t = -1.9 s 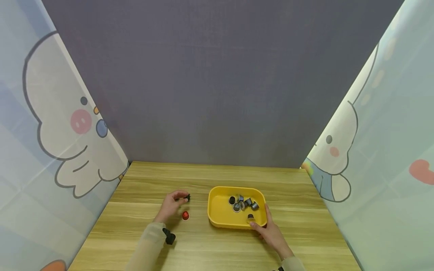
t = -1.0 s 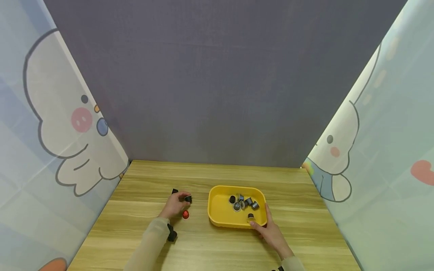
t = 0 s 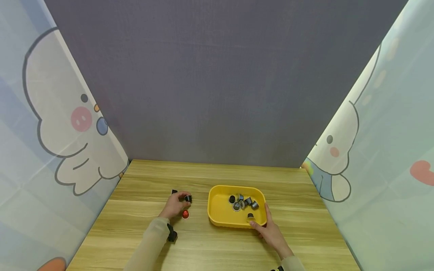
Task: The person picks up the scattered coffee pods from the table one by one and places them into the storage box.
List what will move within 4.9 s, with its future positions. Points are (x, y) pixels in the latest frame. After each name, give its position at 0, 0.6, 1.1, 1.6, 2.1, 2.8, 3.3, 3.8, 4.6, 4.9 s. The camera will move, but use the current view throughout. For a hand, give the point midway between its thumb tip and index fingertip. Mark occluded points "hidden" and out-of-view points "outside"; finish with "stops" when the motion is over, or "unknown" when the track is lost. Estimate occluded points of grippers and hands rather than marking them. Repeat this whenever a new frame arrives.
black coffee pod: (189, 199) (188, 199) (190, 195) (192, 191) (193, 187) (197, 185) (201, 184) (209, 184) (223, 189) (225, 191)
left hand: (188, 203) (188, 202) (190, 199) (192, 195) (192, 190) (197, 188) (201, 187) (209, 187) (224, 193) (227, 195)

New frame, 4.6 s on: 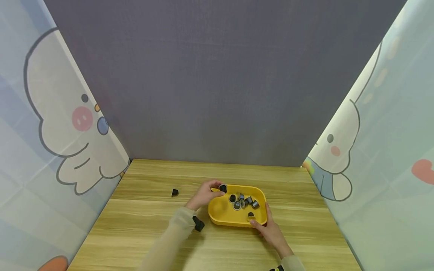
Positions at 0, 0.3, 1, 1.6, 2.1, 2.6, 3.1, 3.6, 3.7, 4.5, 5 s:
black coffee pod: (223, 188) (225, 190) (229, 190) (232, 189) (236, 192) (239, 196) (241, 197) (245, 197) (246, 197) (241, 202) (241, 202)
left hand: (224, 193) (227, 194) (231, 195) (234, 194) (239, 197) (239, 203) (244, 205) (247, 203) (248, 203) (250, 201) (249, 198)

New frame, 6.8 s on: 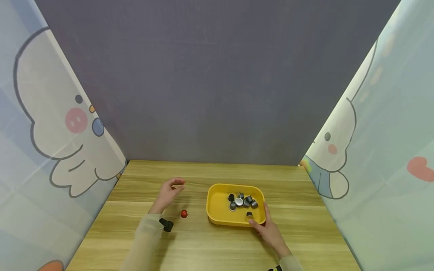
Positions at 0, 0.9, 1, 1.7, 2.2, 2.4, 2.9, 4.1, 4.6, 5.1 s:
black coffee pod: (172, 193) (172, 193) (172, 193) (174, 195) (173, 196) (172, 196) (172, 196) (172, 186) (175, 180) (179, 180)
left hand: (182, 187) (170, 193) (170, 193) (173, 199) (173, 200) (173, 200) (173, 199) (171, 187) (174, 181) (179, 182)

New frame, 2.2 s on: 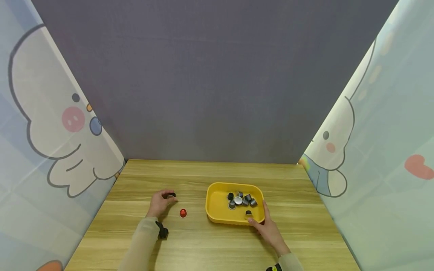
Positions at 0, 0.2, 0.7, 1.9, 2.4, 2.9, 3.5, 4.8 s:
black coffee pod: (172, 196) (171, 196) (171, 196) (171, 185) (174, 179) (178, 180) (189, 182) (218, 193)
left hand: (172, 199) (172, 199) (172, 199) (170, 186) (173, 180) (178, 181) (189, 183) (221, 195)

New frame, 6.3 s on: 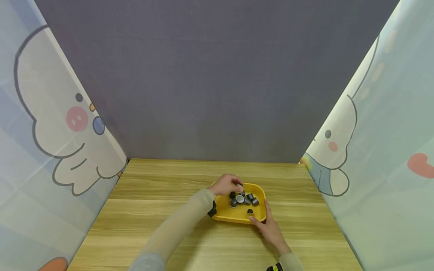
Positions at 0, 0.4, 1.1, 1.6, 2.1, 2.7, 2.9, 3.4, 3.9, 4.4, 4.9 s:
black coffee pod: (239, 187) (245, 186) (247, 193) (250, 197) (251, 216) stops
left hand: (243, 190) (249, 190) (250, 198) (250, 202) (249, 199) (249, 196) (249, 195) (239, 195) (226, 196) (203, 201) (192, 202)

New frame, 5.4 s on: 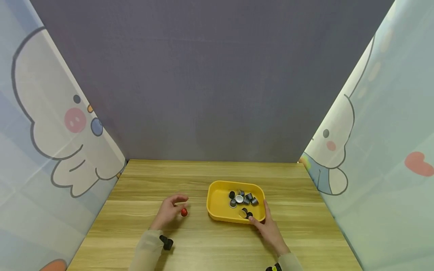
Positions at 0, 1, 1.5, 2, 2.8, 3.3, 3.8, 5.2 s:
red coffee pod: (184, 212) (184, 211) (184, 211) (184, 211) (184, 209) (184, 205) (184, 202) (194, 195)
left hand: (185, 206) (186, 214) (184, 216) (184, 216) (184, 215) (183, 209) (184, 205) (195, 198)

